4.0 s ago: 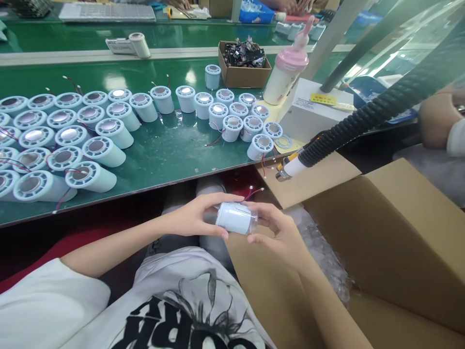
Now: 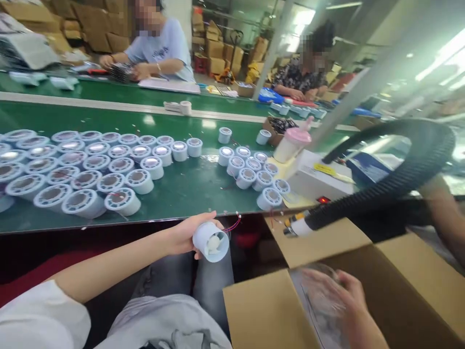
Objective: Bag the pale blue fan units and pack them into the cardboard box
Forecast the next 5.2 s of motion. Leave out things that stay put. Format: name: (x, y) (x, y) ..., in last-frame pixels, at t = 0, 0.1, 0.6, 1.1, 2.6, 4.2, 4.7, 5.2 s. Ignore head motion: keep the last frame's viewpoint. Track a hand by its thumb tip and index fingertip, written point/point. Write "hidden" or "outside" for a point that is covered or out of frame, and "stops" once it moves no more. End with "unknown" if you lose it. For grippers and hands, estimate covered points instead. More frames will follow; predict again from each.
pale blue fan unit: (211, 240) (219, 249) (238, 257) (247, 262) (253, 276) (231, 133) (235, 131) (235, 131)
pale blue fan unit: (226, 156) (226, 156) (226, 156) (226, 156) (226, 156) (226, 156) (224, 154) (234, 219)
clear plastic cover: (320, 289) (285, 285) (254, 267) (251, 264) (257, 280) hidden hidden hidden
left hand: (219, 214)/(221, 233) (229, 223)/(228, 240) (242, 275)/(247, 248) (243, 279)/(254, 248) (235, 296)/(261, 258) (234, 131)/(231, 126) (229, 151)/(226, 148) (239, 203)/(239, 210)
right hand: (321, 278)/(308, 269) (300, 285)/(286, 271) (249, 271)/(250, 276) (259, 272)/(256, 267) (269, 262)/(257, 275) unknown

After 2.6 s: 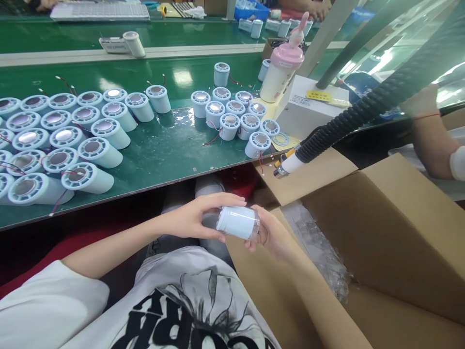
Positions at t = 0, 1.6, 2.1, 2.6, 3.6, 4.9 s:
pale blue fan unit: (237, 222) (191, 35) (247, 75) stops
pale blue fan unit: (200, 103) (200, 103) (194, 101) (210, 170) (221, 219) (234, 216)
clear plastic cover: hidden hidden hidden (310, 229) (240, 258) (244, 219)
left hand: (225, 242)/(246, 204) (202, 67)/(197, 62) (200, 97)/(196, 94) (213, 151)/(219, 161) (237, 199)/(235, 212) (234, 237)/(246, 206)

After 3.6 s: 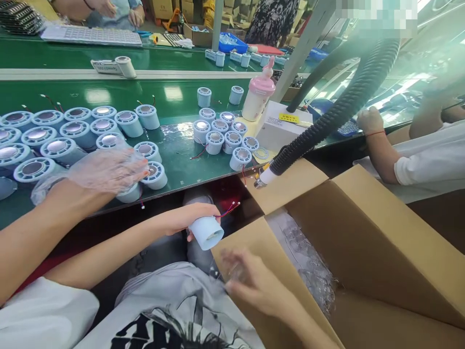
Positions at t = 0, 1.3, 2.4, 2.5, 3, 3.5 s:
pale blue fan unit: (206, 232) (219, 228) (226, 231) stops
clear plastic cover: (227, 270) (229, 231) (234, 233) stops
left hand: (222, 211)/(220, 224) (220, 249)/(232, 218) (218, 253)/(236, 214) stops
right hand: (228, 285)/(223, 259) (235, 224)/(238, 236) (238, 241)/(238, 222) (240, 235)/(239, 221) (243, 220)/(237, 225) (241, 213)/(225, 240)

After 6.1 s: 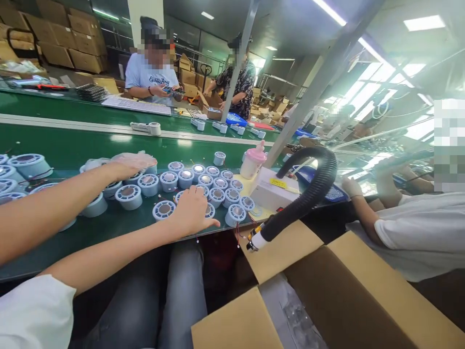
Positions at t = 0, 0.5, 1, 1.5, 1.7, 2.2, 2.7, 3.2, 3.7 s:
pale blue fan unit: (208, 211) (204, 213) (211, 202) (210, 302) (216, 288) (225, 290) (224, 302) (224, 306) (224, 310)
clear plastic cover: hidden hidden (282, 313) (241, 286) (236, 300) (233, 294) (232, 306) (232, 309) (232, 315)
left hand: (220, 225)/(202, 207) (197, 210)/(213, 221) (214, 185)/(220, 199) (226, 291)/(225, 298) (224, 298)/(229, 278) (221, 313)/(233, 272) (215, 334)/(236, 279) (209, 338)/(236, 282) (206, 340)/(235, 286)

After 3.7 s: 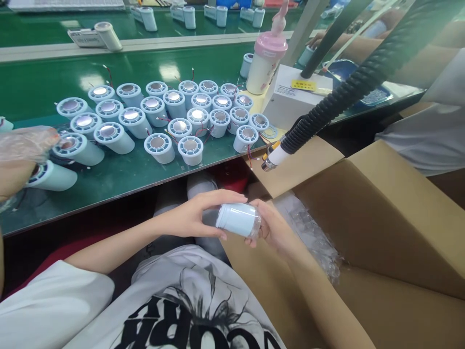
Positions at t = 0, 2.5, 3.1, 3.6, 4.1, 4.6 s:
pale blue fan unit: (237, 220) hidden (197, 39) stops
pale blue fan unit: (190, 150) (190, 150) (190, 150) (210, 173) (215, 205) (208, 210)
clear plastic cover: hidden hidden hidden (317, 220) (232, 224) (243, 215)

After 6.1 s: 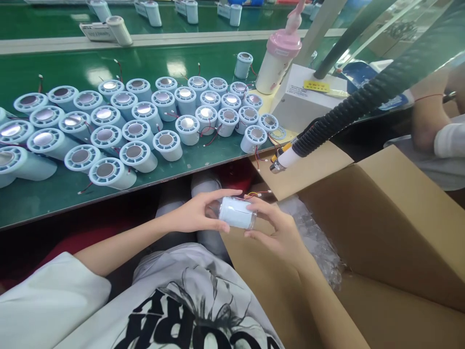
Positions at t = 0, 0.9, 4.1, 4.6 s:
pale blue fan unit: (236, 213) (239, 222) (204, 49) (204, 49)
pale blue fan unit: (168, 144) (168, 144) (162, 141) (209, 202)
left hand: (232, 232)/(242, 194) (228, 241)/(249, 201) (184, 153)/(159, 146) (216, 176)/(220, 190)

